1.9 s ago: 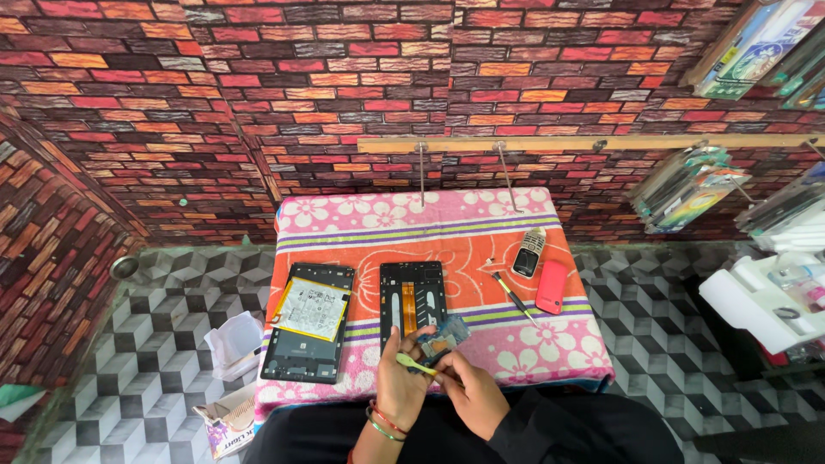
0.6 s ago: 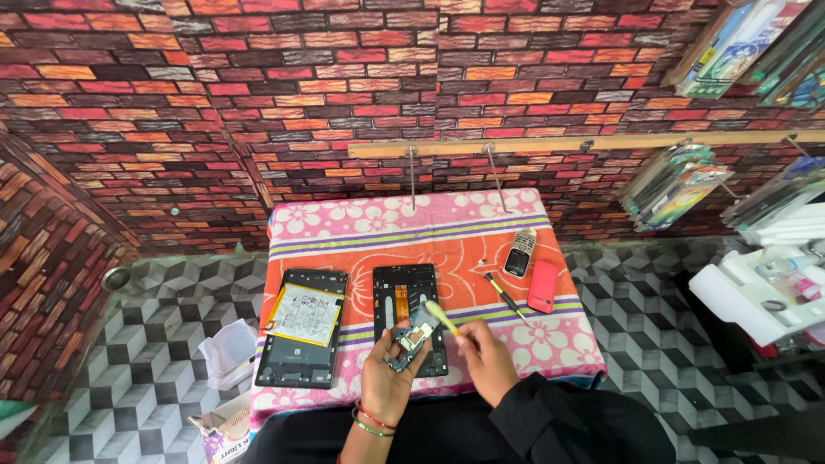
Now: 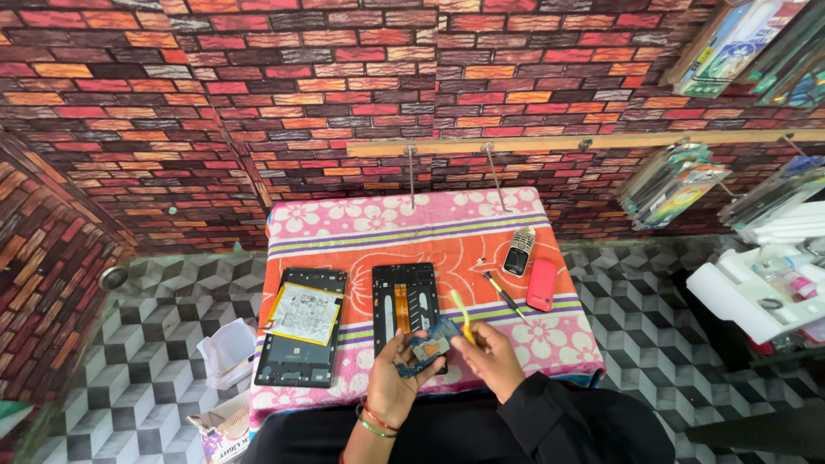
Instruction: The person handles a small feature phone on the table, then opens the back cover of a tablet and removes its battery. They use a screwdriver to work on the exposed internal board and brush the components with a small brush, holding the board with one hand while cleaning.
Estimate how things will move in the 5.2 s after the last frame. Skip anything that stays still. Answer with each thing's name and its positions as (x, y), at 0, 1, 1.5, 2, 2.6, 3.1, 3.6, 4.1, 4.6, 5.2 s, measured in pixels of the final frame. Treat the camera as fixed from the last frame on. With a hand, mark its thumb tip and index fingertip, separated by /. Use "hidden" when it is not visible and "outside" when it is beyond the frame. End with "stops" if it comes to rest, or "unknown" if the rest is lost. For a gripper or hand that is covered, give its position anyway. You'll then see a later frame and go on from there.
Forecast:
blue circuit board: (429, 348) (412, 340) (415, 342) (418, 344) (416, 360) (410, 353) stops
yellow toothbrush: (469, 334) (451, 353) (442, 373) (443, 373) (446, 360) (446, 365) (452, 354) (449, 368) stops
left hand: (396, 332)/(418, 335) (391, 326)/(416, 312) (393, 330)/(420, 320) (391, 328)/(423, 324) (391, 328)/(431, 334) (391, 327)/(422, 331) (386, 328)/(411, 325) stops
right hand: (458, 339)/(460, 336) (449, 358)/(451, 353) (440, 371)/(441, 367) (443, 370)/(446, 373) (446, 357)/(450, 359) (446, 363)/(452, 364) (449, 360)/(456, 366) (447, 369)/(452, 372) stops

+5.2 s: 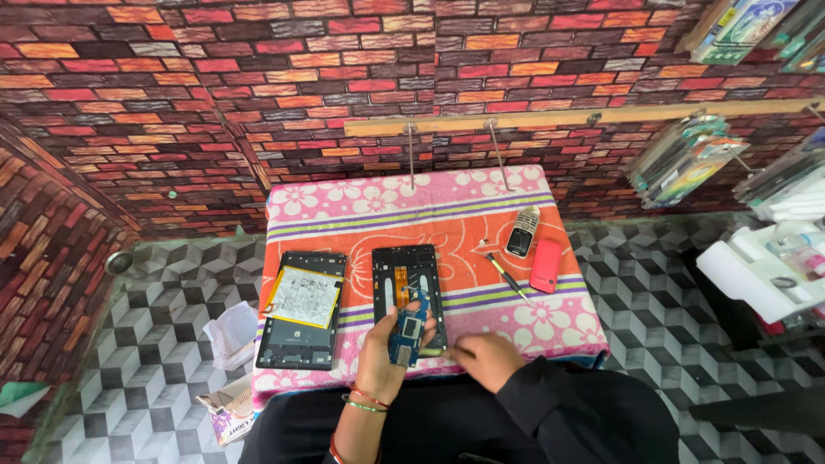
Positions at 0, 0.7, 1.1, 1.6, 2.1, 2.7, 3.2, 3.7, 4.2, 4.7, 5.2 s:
yellow toothbrush: (454, 353) (455, 346) (451, 350) (440, 365) (448, 347) (482, 301) (482, 311) stops
black and green screwdriver: (508, 277) (508, 277) (508, 277) (508, 277) (508, 277) (508, 277) (503, 282) (503, 291) (443, 409) (442, 409) (441, 419)
right hand: (448, 355)/(460, 357) (456, 345)/(470, 349) (449, 356)/(468, 359) (441, 363)/(456, 366) (446, 350)/(463, 358) (497, 312)/(494, 291) (511, 304)/(504, 283) (493, 311)/(493, 290) (429, 399)/(420, 390) (429, 401)/(419, 389) (430, 405)/(424, 395)

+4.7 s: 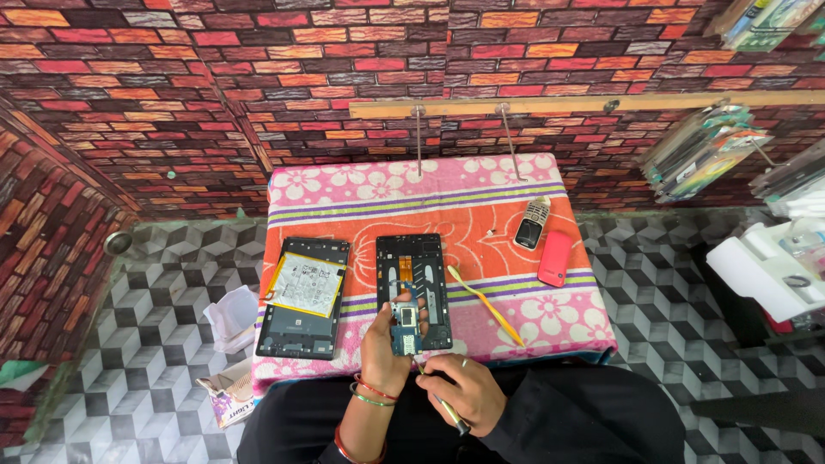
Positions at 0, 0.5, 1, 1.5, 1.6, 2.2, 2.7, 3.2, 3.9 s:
yellow toothbrush: (487, 304) (487, 304) (487, 304) (487, 304) (487, 304) (487, 304) (487, 304) (487, 304) (476, 329)
black and green screwdriver: (445, 403) (445, 413) (463, 396) (456, 408) (459, 407) (468, 403) (477, 385) (539, 287) (539, 287)
left hand: (383, 305)/(407, 297) (384, 310)/(404, 301) (397, 309)/(415, 303) (384, 317)/(397, 312) (388, 313)/(402, 310) (396, 311)/(413, 310) (372, 308)/(390, 296) (377, 304)/(403, 294) (381, 301)/(399, 285)
right hand: (431, 393)/(422, 381) (432, 397)/(426, 387) (439, 384)/(435, 381) (438, 391)/(431, 385) (439, 386)/(433, 386) (443, 387)/(441, 387) (456, 366)/(451, 359) (514, 285)/(514, 272) (479, 337)/(468, 326)

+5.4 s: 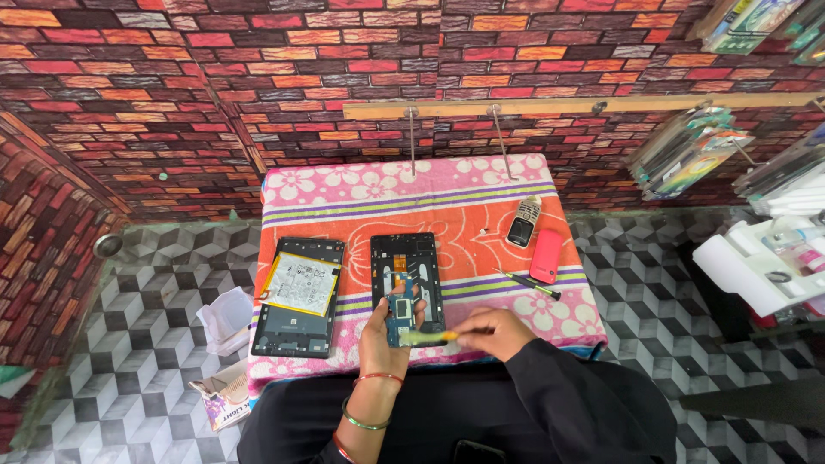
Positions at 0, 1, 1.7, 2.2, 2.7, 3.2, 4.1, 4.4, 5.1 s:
blue circuit board: (402, 313) (409, 321) (419, 327) (418, 327) (416, 327) (413, 326) (397, 323) (403, 321) (410, 329)
yellow toothbrush: (451, 335) (445, 330) (455, 311) (464, 302) (463, 305) (479, 291) (445, 357) (441, 342) (441, 332)
left hand: (381, 302)/(403, 287) (389, 306)/(415, 299) (398, 301)/(427, 303) (412, 309)/(425, 301) (410, 308)/(423, 301) (404, 307)/(419, 300) (384, 305)/(399, 293) (385, 304)/(406, 298) (383, 306)/(414, 304)
right hand: (456, 341)/(448, 331) (452, 330)/(447, 322) (460, 320)/(457, 310) (470, 312)/(469, 303) (474, 310)/(472, 301) (480, 307)/(479, 298) (455, 362)/(452, 358) (451, 349)/(447, 344) (451, 339)/(448, 333)

